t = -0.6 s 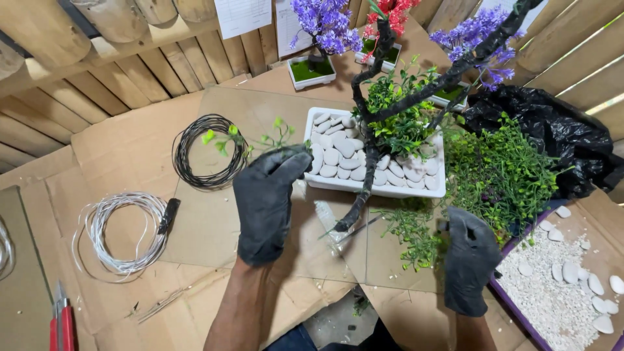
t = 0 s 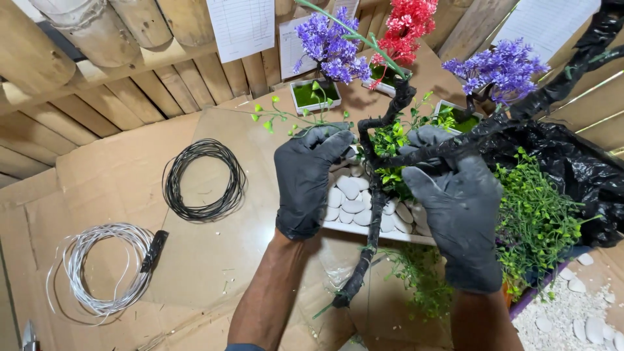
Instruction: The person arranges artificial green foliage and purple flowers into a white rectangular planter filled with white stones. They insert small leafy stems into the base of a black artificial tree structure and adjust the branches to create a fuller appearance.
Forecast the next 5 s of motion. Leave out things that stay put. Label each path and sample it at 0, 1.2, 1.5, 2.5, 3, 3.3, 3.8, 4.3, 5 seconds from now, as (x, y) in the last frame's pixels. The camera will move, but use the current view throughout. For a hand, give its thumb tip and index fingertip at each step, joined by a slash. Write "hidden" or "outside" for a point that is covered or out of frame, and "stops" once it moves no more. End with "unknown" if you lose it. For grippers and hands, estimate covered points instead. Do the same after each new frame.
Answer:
small green leafy sprig: (297, 116) (333, 76) (335, 78) (284, 115) (284, 129) (289, 148) (292, 133) (286, 116) (160, 64)
left hand: (350, 135)/(346, 136) (365, 113)/(363, 130) (363, 112)/(370, 132) (326, 127)/(337, 135) (332, 135)/(339, 140) (341, 152)/(341, 151) (349, 153)/(348, 145) (334, 137)/(330, 131) (262, 60)/(256, 54)
right hand: (409, 172)/(428, 135) (413, 165)/(427, 140) (414, 167)/(426, 144) (407, 165)/(417, 144) (407, 166)/(414, 146) (408, 167)/(415, 146) (409, 169)/(418, 145) (409, 168)/(416, 146) (459, 198)/(469, 163)

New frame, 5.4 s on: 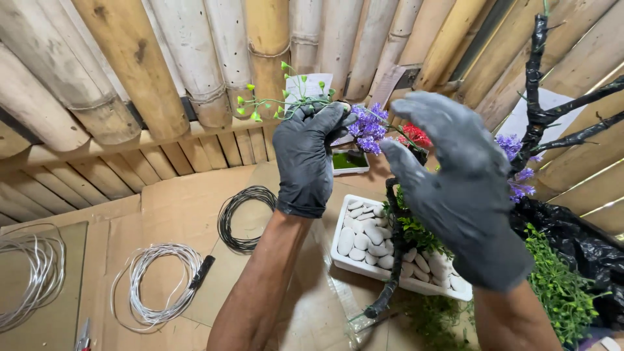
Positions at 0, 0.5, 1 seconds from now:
small green leafy sprig: (281, 100) (286, 102) (295, 108)
right hand: (388, 141)/(400, 107) (371, 115)/(365, 110) (373, 110)/(370, 107)

